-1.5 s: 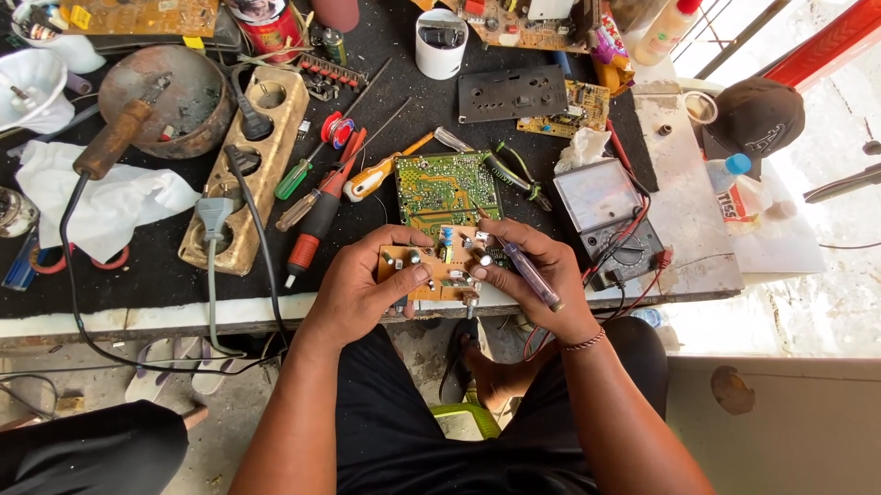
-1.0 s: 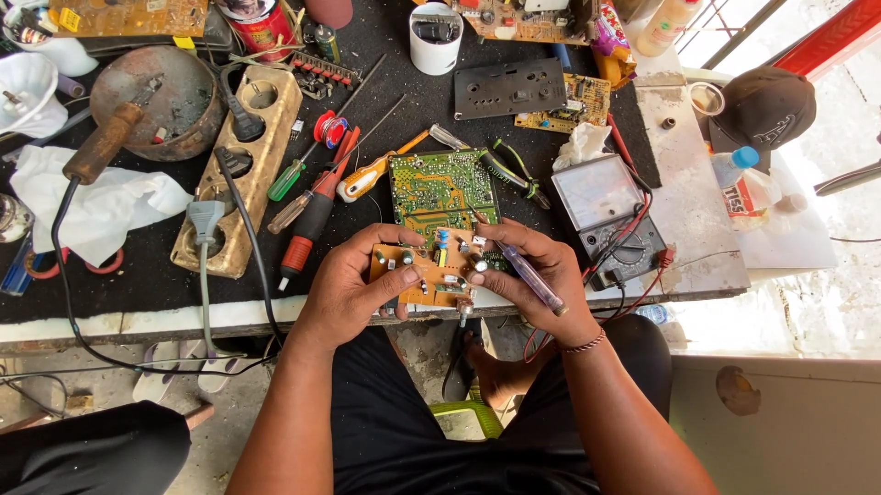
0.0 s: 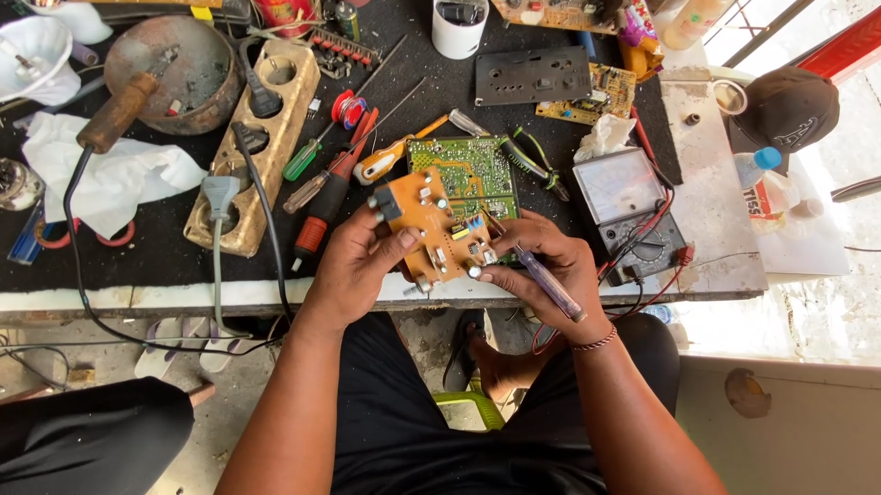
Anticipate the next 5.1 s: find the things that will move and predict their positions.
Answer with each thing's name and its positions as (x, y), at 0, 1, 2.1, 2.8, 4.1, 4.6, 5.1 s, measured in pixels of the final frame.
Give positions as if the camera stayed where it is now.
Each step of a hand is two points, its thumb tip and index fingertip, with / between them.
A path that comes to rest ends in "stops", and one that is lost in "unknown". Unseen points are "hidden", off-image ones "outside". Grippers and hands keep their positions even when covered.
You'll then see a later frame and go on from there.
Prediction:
left hand: (408, 229)/(420, 205) (408, 216)/(421, 189) (406, 216)/(422, 194) (408, 215)/(419, 188) (406, 217)/(417, 186) (409, 218)/(418, 184) (421, 231)/(425, 204)
right hand: (479, 275)/(497, 252) (474, 281)/(489, 261) (474, 281)/(490, 260) (475, 282)/(490, 262) (474, 281)/(489, 260) (478, 278)/(488, 257) (484, 245)/(492, 236)

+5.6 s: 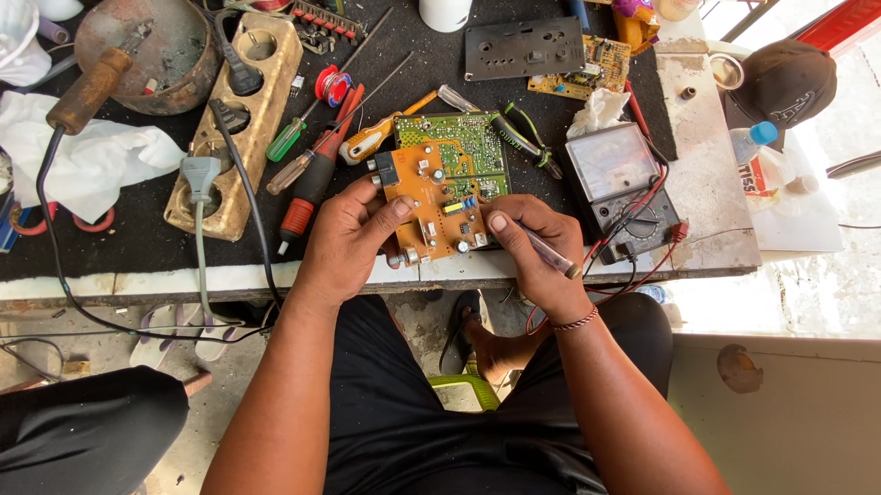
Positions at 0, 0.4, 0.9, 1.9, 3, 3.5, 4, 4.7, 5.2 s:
clear purple tester screwdriver: (541, 246) (527, 246) (527, 246) (526, 246) (527, 247) (525, 247) (524, 246) (521, 246) (528, 236)
left hand: (403, 206)/(410, 180) (406, 192)/(409, 162) (400, 187)/(386, 139) (399, 185)/(387, 139) (402, 189)/(386, 138) (399, 189)/(380, 132) (409, 200)/(401, 160) (407, 202)/(409, 175) (416, 227)/(423, 208)
right hand: (493, 213)/(485, 224) (478, 237)/(482, 225) (478, 237)/(483, 226) (478, 238)/(481, 224) (480, 242)/(483, 229) (477, 243)/(482, 226) (473, 235)/(483, 210) (468, 245)/(481, 223) (474, 250)/(484, 217)

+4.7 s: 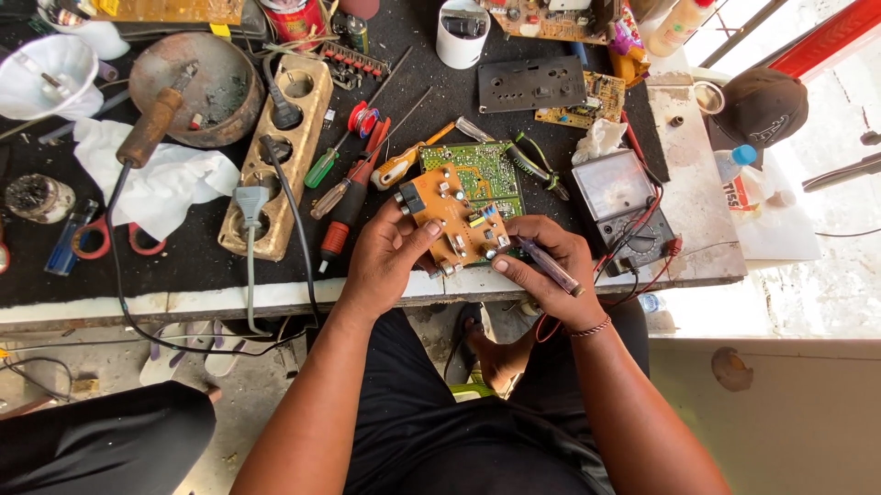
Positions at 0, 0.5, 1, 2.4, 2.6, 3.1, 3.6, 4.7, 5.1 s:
orange-brown circuit board: (454, 220) (463, 231) (463, 235) (519, 255) (519, 247) (549, 248) (558, 255) (546, 267) (545, 267)
clear purple tester screwdriver: (541, 261) (547, 253) (551, 252) (624, 280) (611, 282) (642, 303) (661, 324) (644, 322) (641, 322)
left hand: (438, 224)/(437, 199) (445, 246)/(451, 229) (439, 252)/(442, 231) (484, 281)/(476, 247) (474, 275)/(470, 248) (478, 275)/(504, 258) (476, 275)/(510, 264) (464, 286)/(493, 290) (466, 282)/(500, 279)
right hand: (494, 261)/(505, 241) (498, 265)/(507, 236) (502, 269)/(512, 236) (563, 264)/(588, 229) (552, 279)/(584, 230) (568, 307)/(635, 230) (579, 307)/(632, 238) (567, 313)/(608, 245) (567, 318)/(605, 250)

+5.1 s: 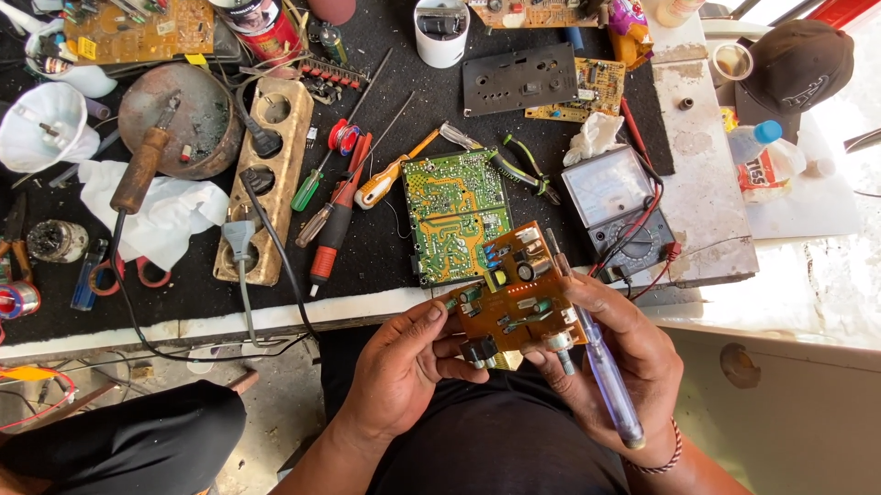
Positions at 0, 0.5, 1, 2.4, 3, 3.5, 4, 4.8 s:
orange-brown circuit board: (515, 298) (507, 298) (508, 298) (486, 289) (477, 295) (474, 285) (521, 245) (459, 169)
clear purple tester screwdriver: (603, 363) (593, 360) (594, 357) (574, 331) (558, 336) (560, 314) (600, 260) (519, 161)
left hand: (440, 312)/(476, 304) (438, 312)/(473, 297) (434, 315)/(466, 297) (447, 318)/(443, 294) (447, 316)/(441, 292) (449, 313)/(442, 285) (434, 263)/(416, 234) (416, 251)/(398, 215)
right hand: (533, 354)/(570, 287) (525, 349)/(558, 290) (527, 348)/(562, 285) (515, 331)/(538, 272) (503, 342)/(525, 279) (509, 311)/(528, 260) (552, 267)/(573, 222) (479, 174)/(491, 132)

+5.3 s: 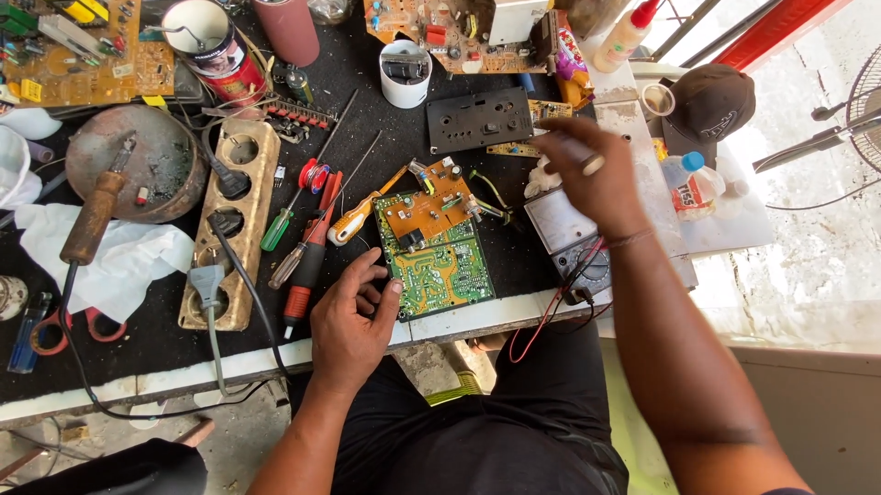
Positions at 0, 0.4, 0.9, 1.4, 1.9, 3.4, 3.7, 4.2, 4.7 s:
clear purple tester screwdriver: (578, 151) (559, 133) (550, 128) (543, 140) (556, 138) (517, 296) (519, 281) (521, 283) (527, 289)
yellow circuit board: (530, 132) (530, 132) (530, 132) (515, 128) (525, 125) (420, 276) (425, 275) (432, 268) (432, 267)
black metal panel with holes: (479, 121) (479, 121) (475, 114) (437, 139) stops
left hand: (394, 284)/(376, 252) (393, 283)/(379, 257) (393, 284)/(381, 259) (392, 284)/(382, 261) (393, 286)/(383, 262) (401, 300)/(396, 290) (405, 295)/(391, 289) (403, 293)/(390, 261) (394, 290)/(381, 255)
right hand: (534, 139)/(537, 124) (536, 147)/(537, 120) (516, 124)/(522, 112) (511, 141)/(521, 124) (534, 142)/(540, 121) (472, 284)/(495, 271) (473, 281)/(499, 263) (472, 282)/(498, 259) (477, 290)/(505, 267)

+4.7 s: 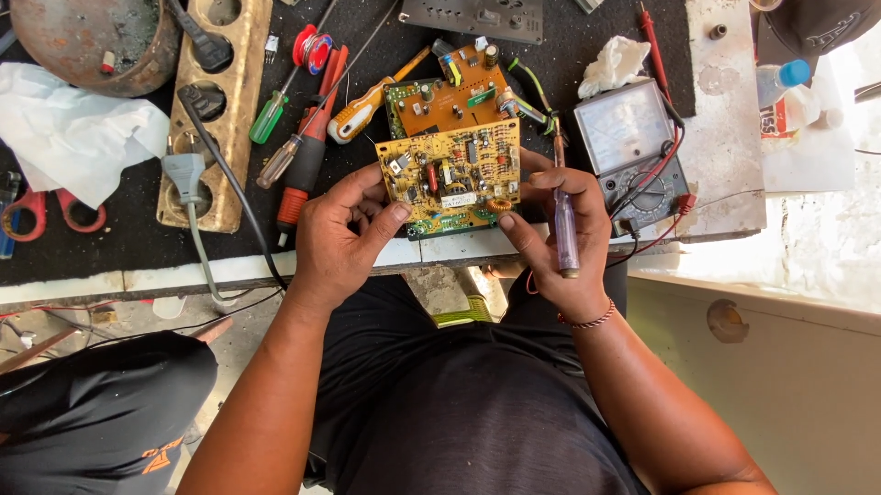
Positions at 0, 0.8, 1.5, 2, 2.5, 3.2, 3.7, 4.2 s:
clear purple tester screwdriver: (564, 217) (545, 231) (545, 233) (549, 232) (558, 228) stops
right hand: (503, 213)/(541, 187) (493, 220)/(519, 200) (492, 220)/(517, 200) (496, 221)/(522, 198) (519, 199)/(531, 190) stops

